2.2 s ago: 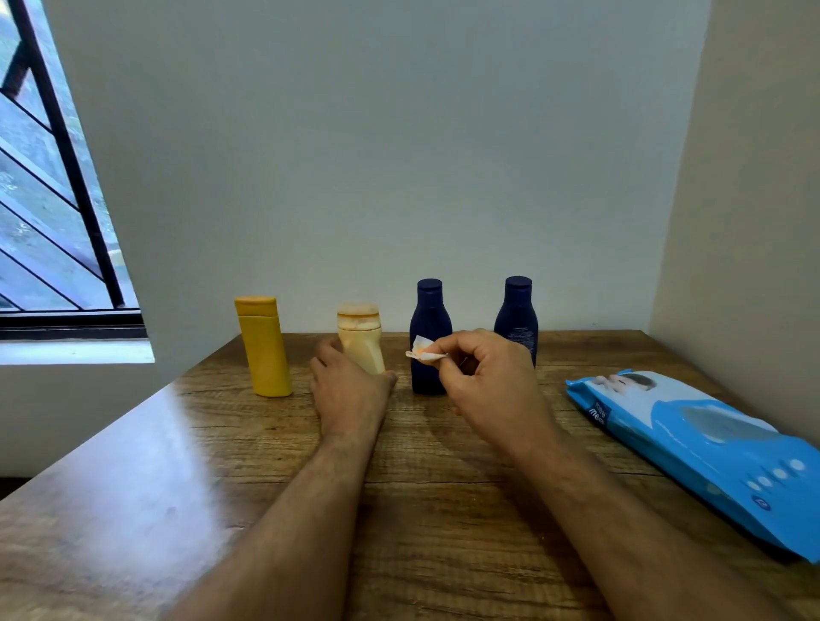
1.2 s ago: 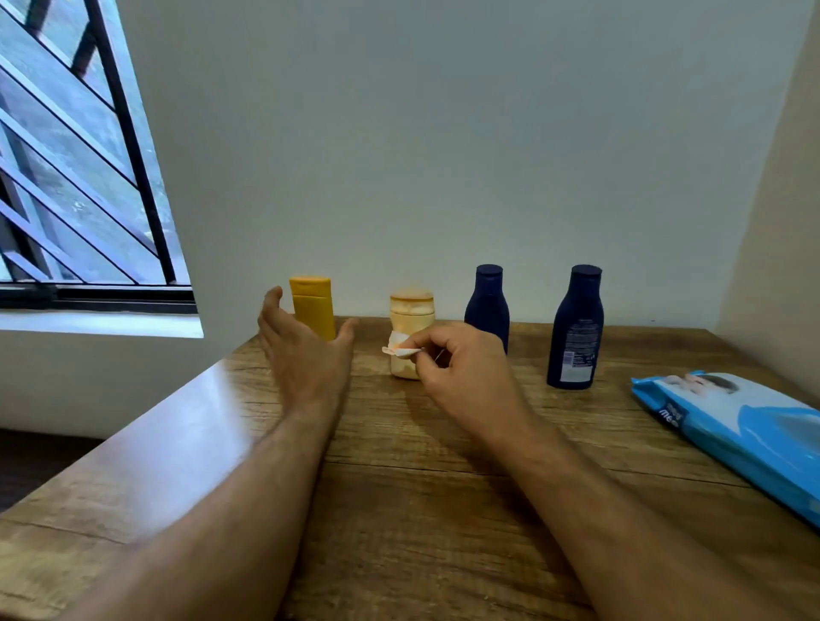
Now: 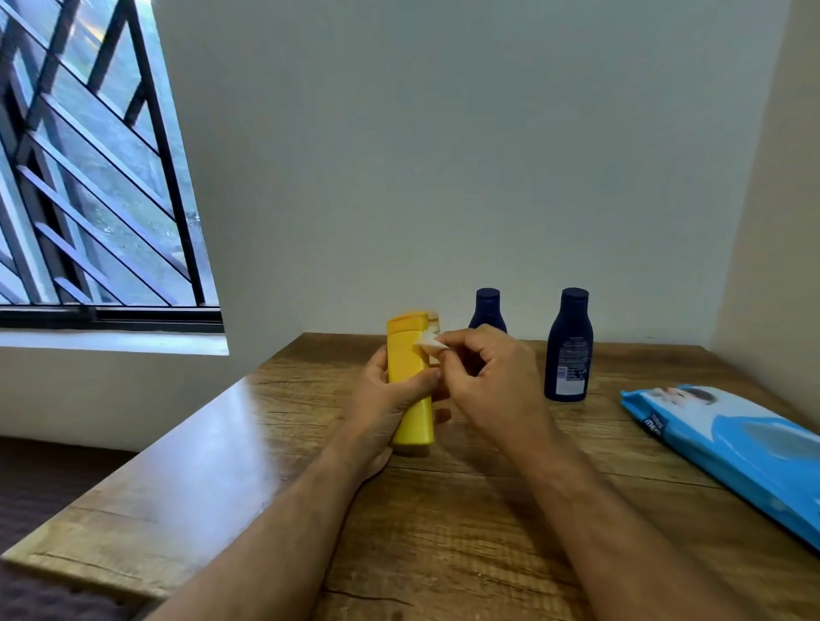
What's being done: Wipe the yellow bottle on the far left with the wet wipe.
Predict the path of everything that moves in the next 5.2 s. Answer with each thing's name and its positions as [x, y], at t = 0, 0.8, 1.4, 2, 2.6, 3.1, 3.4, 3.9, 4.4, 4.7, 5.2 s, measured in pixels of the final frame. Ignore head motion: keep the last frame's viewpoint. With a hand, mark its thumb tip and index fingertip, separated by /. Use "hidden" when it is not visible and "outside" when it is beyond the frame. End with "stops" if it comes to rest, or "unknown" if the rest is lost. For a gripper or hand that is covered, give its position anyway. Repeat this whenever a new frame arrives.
yellow lotion bottle: [410, 378] [417, 380] [423, 392] [431, 402] [420, 386] [422, 378] [426, 389] [424, 387] [420, 384] [405, 371] [419, 386]
folded white wet wipe: [430, 342] [430, 351] [436, 343] [437, 333] [420, 361] [403, 409] [432, 344] [437, 342] [426, 363] [411, 376] [429, 341]
left hand: [447, 374]/[428, 345] [397, 340]/[436, 349] [408, 349]/[450, 362] [419, 351]/[457, 365] [403, 348]/[448, 360] [404, 346]/[450, 366] [408, 340]/[448, 355] [405, 342]/[441, 357] [406, 345]/[425, 355] [389, 340]/[417, 354] [410, 342]/[452, 365]
right hand: [441, 349]/[434, 333] [435, 358]/[427, 339] [443, 349]/[439, 333] [448, 340]/[444, 324] [432, 364]/[420, 356] [408, 405]/[398, 403] [437, 353]/[430, 342] [443, 346]/[438, 336] [427, 362]/[425, 357] [417, 384]/[412, 377] [434, 348]/[431, 341]

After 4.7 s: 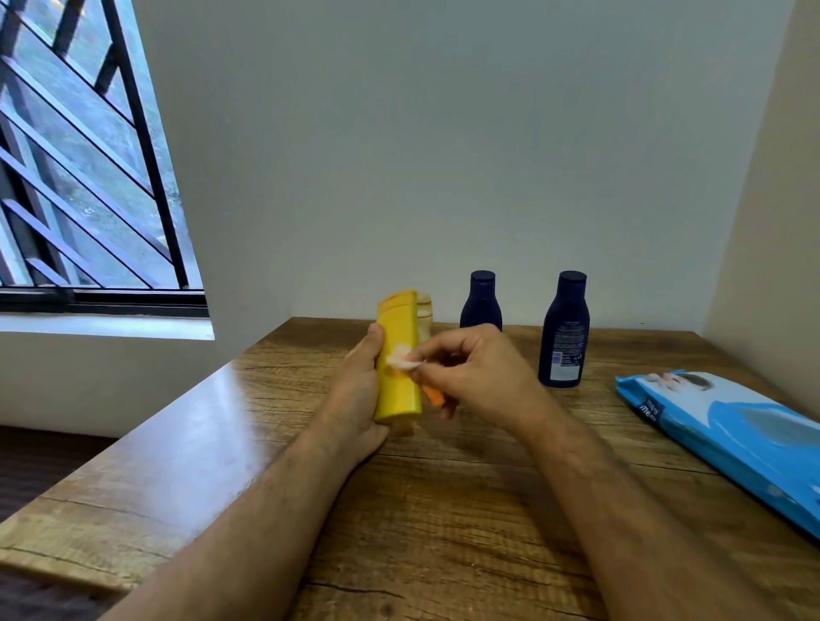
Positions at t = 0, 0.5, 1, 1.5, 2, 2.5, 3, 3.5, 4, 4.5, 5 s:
yellow lotion bottle: [397, 355] [411, 371] [410, 368] [412, 365] [421, 384] [421, 378] [419, 367] [425, 374] [417, 374] [422, 382] [407, 374]
folded white wet wipe: [404, 360] [423, 324] [420, 339] [415, 355] [424, 323] [431, 318] [448, 311] [447, 308] [445, 323] [443, 315] [426, 325]
left hand: [381, 323]/[409, 338] [402, 325]/[446, 349] [380, 317]/[420, 328] [383, 321]/[435, 335] [415, 333]/[453, 342] [407, 327]/[445, 331] [415, 320]/[446, 327] [417, 335]/[428, 324] [409, 324]/[453, 347] [407, 328]/[456, 353] [396, 319]/[441, 338]
right hand: [410, 368]/[405, 361] [428, 331]/[425, 324] [423, 341]/[417, 335] [427, 356]/[415, 350] [438, 330]/[428, 320] [444, 326]/[436, 314] [460, 316]/[455, 305] [459, 310]/[453, 297] [449, 321]/[444, 317] [451, 316]/[446, 307] [431, 324]/[427, 318]

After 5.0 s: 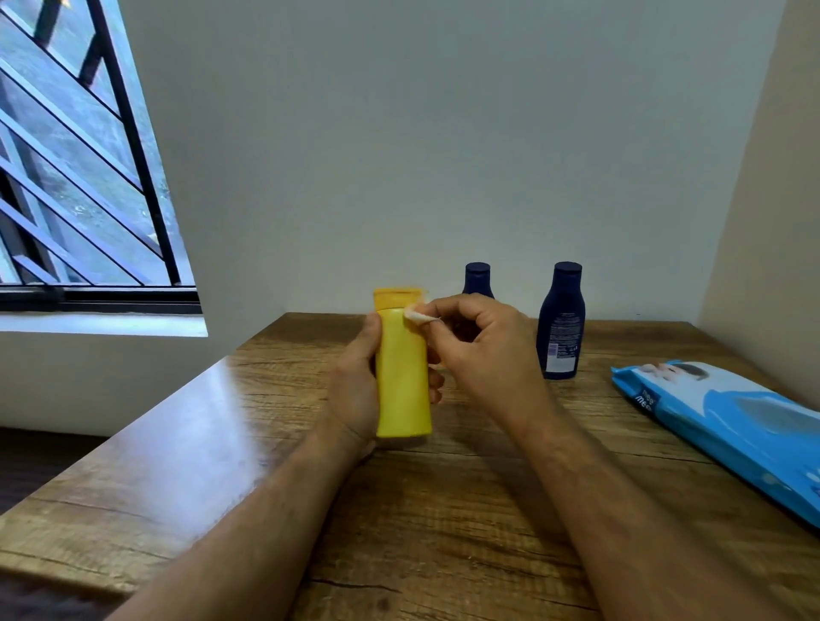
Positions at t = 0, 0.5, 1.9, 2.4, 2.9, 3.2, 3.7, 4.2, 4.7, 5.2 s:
yellow lotion bottle: [401, 365] [404, 345] [399, 340] [395, 340] [395, 351] [406, 342] [408, 384] [407, 369] [404, 373] [379, 354]
folded white wet wipe: [419, 315] [428, 312] [434, 314] [422, 325] [410, 331] [446, 318] [410, 324] [440, 318] [427, 317] [392, 361]
left hand: [389, 309]/[434, 329] [429, 353]/[426, 322] [412, 353]/[413, 323] [412, 346]/[414, 323] [414, 347]/[417, 334] [418, 355]/[421, 334] [409, 339]/[431, 322] [397, 323]/[422, 326] [408, 316]/[434, 327] [357, 316]/[399, 330]
right hand: [424, 315]/[420, 309] [435, 311]/[427, 302] [437, 310]/[430, 306] [428, 321]/[418, 320] [424, 328]/[409, 325] [452, 313]/[440, 307] [423, 322]/[411, 311] [439, 319]/[432, 313] [429, 319]/[423, 314] [399, 361]/[388, 356]

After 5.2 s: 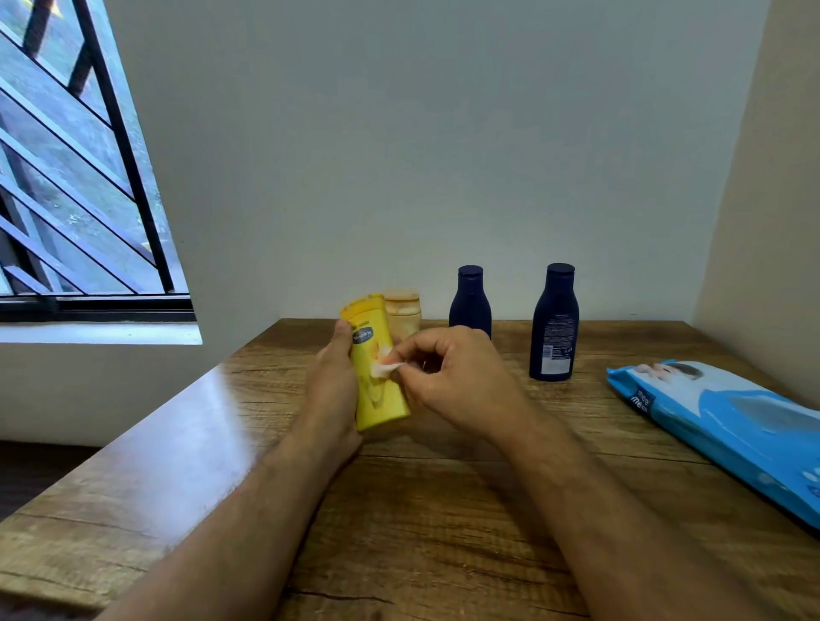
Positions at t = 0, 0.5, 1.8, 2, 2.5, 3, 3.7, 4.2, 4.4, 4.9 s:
yellow lotion bottle: [373, 360] [384, 340] [355, 347] [354, 360] [391, 368] [406, 388] [388, 349] [332, 331] stops
folded white wet wipe: [386, 366] [414, 312] [407, 331] [373, 382] [387, 368] [419, 316] [442, 301] [415, 338] [412, 344] [415, 345]
left hand: [349, 321]/[393, 334] [368, 317]/[389, 313] [351, 313]/[375, 318] [359, 314]/[384, 337] [381, 338]/[417, 349] [399, 349]/[435, 342] [389, 339]/[412, 323] [356, 327]/[308, 307] [359, 331]/[310, 307] [370, 350]/[314, 325]
right hand: [393, 367]/[381, 362] [427, 310]/[423, 306] [402, 337]/[402, 332] [369, 387]/[369, 387] [399, 363]/[385, 357] [431, 321]/[421, 309] [452, 302]/[445, 293] [422, 340]/[410, 330] [420, 346]/[406, 337] [423, 348]/[411, 337]

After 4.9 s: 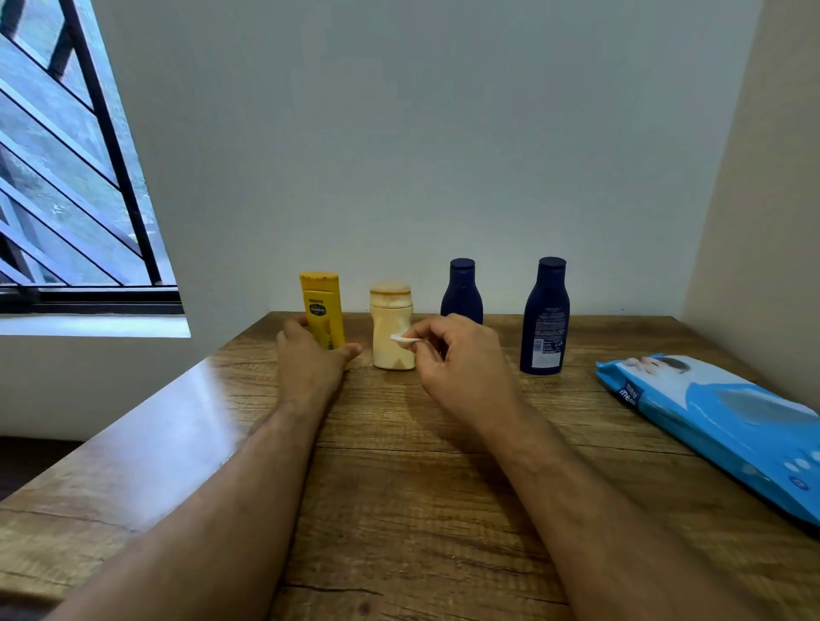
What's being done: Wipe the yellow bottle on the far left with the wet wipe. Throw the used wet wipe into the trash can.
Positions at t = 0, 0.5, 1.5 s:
folded white wet wipe: [406, 338] [406, 339] outside
left hand: [361, 343]/[305, 317] [335, 343]/[300, 319] outside
right hand: [414, 340]/[402, 330] [411, 340]/[407, 325] outside

